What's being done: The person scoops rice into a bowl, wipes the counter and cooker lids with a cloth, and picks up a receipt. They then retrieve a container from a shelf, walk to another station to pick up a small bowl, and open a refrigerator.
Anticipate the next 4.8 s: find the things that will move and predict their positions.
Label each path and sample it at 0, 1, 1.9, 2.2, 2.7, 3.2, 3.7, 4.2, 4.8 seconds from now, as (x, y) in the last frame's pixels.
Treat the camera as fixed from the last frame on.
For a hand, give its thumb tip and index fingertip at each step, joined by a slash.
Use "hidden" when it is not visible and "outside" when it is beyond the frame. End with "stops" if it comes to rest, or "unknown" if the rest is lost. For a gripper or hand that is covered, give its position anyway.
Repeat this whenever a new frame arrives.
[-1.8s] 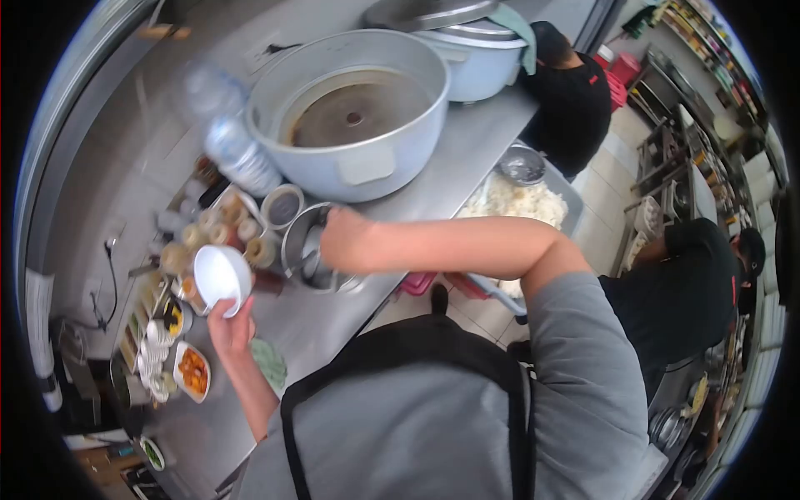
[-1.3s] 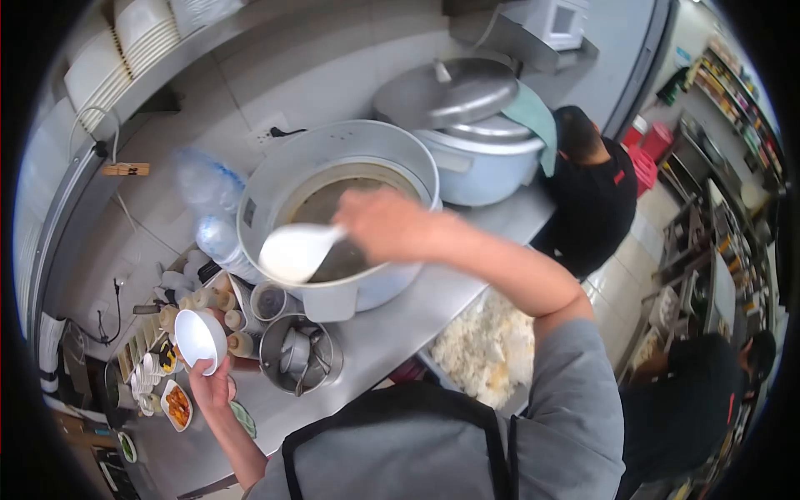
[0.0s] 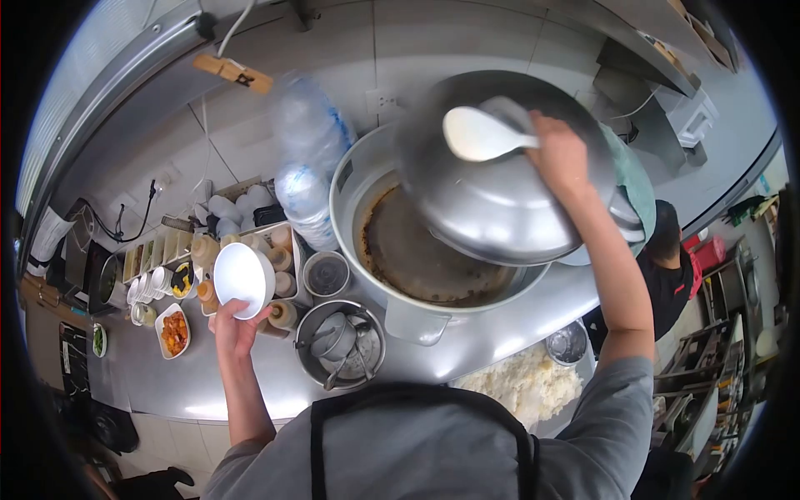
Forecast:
small white bowl: (244, 280) (243, 290) (237, 285) (249, 278) (228, 299) (250, 238) (403, 136) (541, 130) (543, 138)
white rice paddle: (482, 135) (420, 210) (601, 115) (568, 95) (421, 177) (463, 161) (493, 165) hidden hidden
large steel lid with white handle: (504, 169) (441, 232) (437, 230) (437, 230) hidden hidden hidden hidden hidden
domed steel cooker lid: (622, 212) (622, 212) (588, 171) (574, 157) (454, 220) (454, 238) stops
large teal towel: (631, 187) (631, 187) (583, 133) (542, 118) (456, 190) (451, 204) (481, 210) (503, 190) (503, 190)
left hand: (243, 300)/(242, 274) (246, 309)/(242, 284) (240, 302)/(234, 282) (249, 295)/(246, 274) (229, 320)/(231, 293) (241, 258)/(251, 227) (393, 154)/(399, 137) (538, 131)/(538, 125) (540, 122)/(539, 128)
right hand: (531, 141)/(536, 111) (469, 207)/(466, 194) (622, 140)/(621, 128) (600, 123)/(595, 93) (481, 180)/(463, 145) (494, 181)/(494, 158) (520, 197)/(521, 180) (610, 167)/(607, 164) (593, 185)/(591, 190)

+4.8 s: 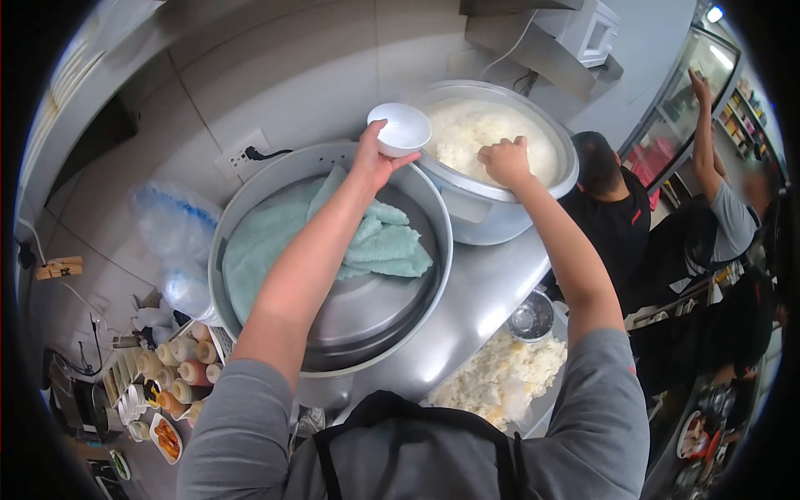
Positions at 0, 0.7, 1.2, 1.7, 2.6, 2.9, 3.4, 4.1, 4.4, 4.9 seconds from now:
small white bowl: (399, 130) (460, 136) (447, 110) (431, 103) (414, 105) (416, 111) (470, 127) (482, 118) (477, 123) (485, 128)
white rice paddle: hidden (501, 115) (494, 90) (454, 141) (468, 154) (474, 160) (494, 109) (517, 102) (494, 100) (530, 120)
left hand: (383, 115)/(393, 119) (455, 99)/(449, 110) (421, 86)/(439, 94) (402, 77)/(422, 83) (382, 80)/(401, 86) (385, 89)/(407, 92) (453, 97)/(469, 103) (452, 101)/(476, 98) (449, 100)/(475, 99) (455, 97)/(481, 105)
right hand: (486, 154)/(485, 159) (524, 120)/(524, 121) (527, 93)/(525, 93) (477, 144)/(474, 142) (479, 155)/(482, 160) (494, 164)/(497, 166) (523, 104)/(526, 106) (552, 125)/(533, 97) (549, 123)/(518, 103) (549, 126)/(540, 107)

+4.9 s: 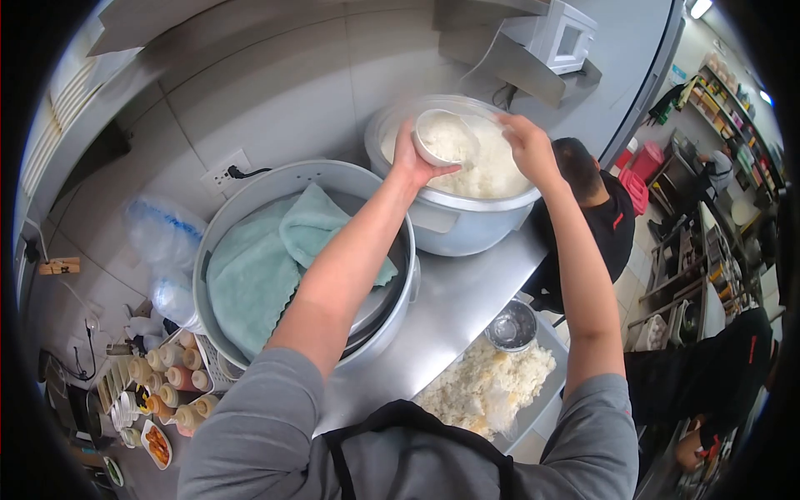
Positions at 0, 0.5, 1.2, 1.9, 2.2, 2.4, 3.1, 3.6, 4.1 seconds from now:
small white bowl: (445, 140) (438, 136) (164, 274) (121, 380) (116, 385) (117, 387) (119, 390) (116, 417) (125, 444)
white rice paddle: (488, 129) (450, 122) (448, 172) hidden hidden hidden hidden hidden hidden
large steel lid with white handle: hidden hidden hidden (304, 287) (304, 287) (304, 287) (304, 287) (284, 266) (438, 120)
domed steel cooker lid: (310, 285) (310, 285) (310, 285) (306, 213) (440, 147) (450, 151) (454, 167) stops
large teal towel: (278, 256) (278, 256) (278, 256) (236, 209) (388, 100) (415, 112) (359, 131) (359, 131) hidden
left hand: (413, 112)/(442, 118) (406, 119)/(433, 116) (132, 271)/(163, 246) (99, 385)/(110, 356) (101, 392)/(106, 364) unknown
right hand: (507, 132)/(496, 114) (484, 153)/(476, 128) (446, 102)/(472, 69) (309, 153)/(285, 131) (453, 89)/(447, 73) (467, 102)/(461, 86) (390, 96)/(387, 79) (267, 239)/(255, 218) (434, 78)/(434, 74)

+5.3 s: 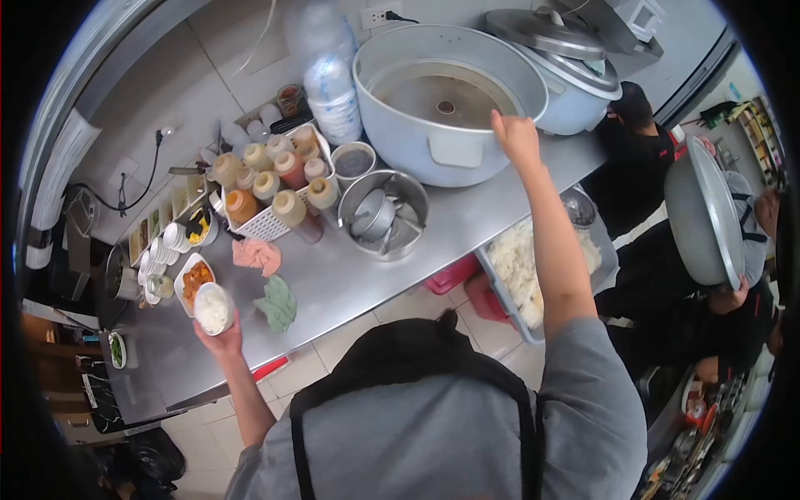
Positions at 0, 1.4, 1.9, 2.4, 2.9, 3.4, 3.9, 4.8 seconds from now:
small white bowl: (214, 309) (173, 398) (163, 356) (174, 326) stops
small light green cloth: (275, 304) (245, 297) (203, 374) (429, 295) (292, 294) (277, 300) stops
left hand: (195, 316)/(204, 297) (159, 399)/(166, 381) (149, 355)/(162, 344) (161, 327)/(171, 322) (142, 357)/(146, 350) (152, 354)/(156, 347) (182, 317)/(185, 309) (426, 156)/(427, 141)
right hand: (491, 111)/(503, 129) (232, 324)/(229, 303) (198, 380)/(188, 371) (411, 308)/(418, 304) (255, 317)/(266, 304) (315, 229)/(315, 196) (461, 121)/(463, 101) (520, 38)/(523, 36)

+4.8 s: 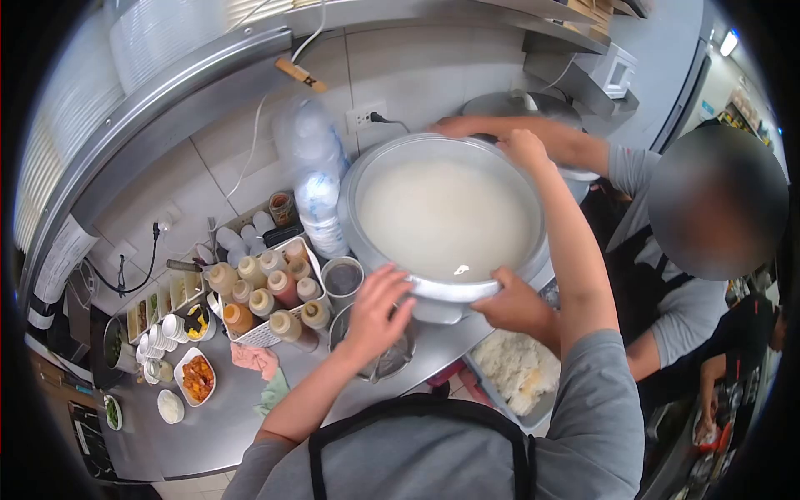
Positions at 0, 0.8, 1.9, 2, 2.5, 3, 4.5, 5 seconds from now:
large steel lid with white handle: (519, 110) (519, 122) (445, 200) (441, 203) (442, 209) stops
left hand: (409, 299)/(409, 285) (450, 293)/(447, 272) (453, 292)/(434, 254) (453, 292)/(435, 253) (455, 293)/(443, 255) (466, 146)/(459, 130) (472, 122)/(455, 123) (465, 149)/(454, 145)
right hand: (499, 144)/(502, 140) (515, 95)/(518, 90) (473, 158)/(470, 142) (472, 160)/(469, 144) (475, 169)/(473, 150) (555, 207)/(576, 199) (473, 172)/(463, 169) (473, 174)/(463, 171)

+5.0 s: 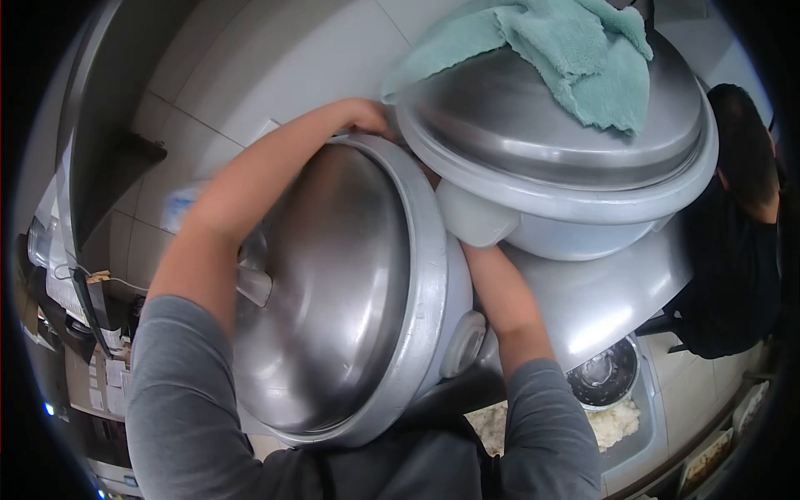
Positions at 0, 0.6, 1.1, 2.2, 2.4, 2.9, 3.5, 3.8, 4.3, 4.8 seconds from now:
black power cord with plug: hidden (305, 25) (301, 28) (184, 176) (193, 172) (254, 170) (281, 168) (284, 156) (276, 154) (244, 190)
left hand: (392, 141)/(387, 134) (261, 21)/(258, 16) (235, 36)/(247, 17) (141, 238)/(152, 228) (159, 228)/(165, 221) (223, 167)/(229, 172) (256, 159)/(258, 166) (258, 154)/(261, 163) (260, 143)/(252, 157) (179, 288)/(184, 273)
right hand: (444, 169)/(437, 162) (455, 228)/(453, 222) (222, 254)/(242, 200) (197, 102)/(204, 114) (195, 98)/(200, 113) (193, 150)/(228, 146) (525, 384)/(530, 373) (506, 370)/(509, 365) (477, 381)/(490, 359) (479, 347)/(478, 340)

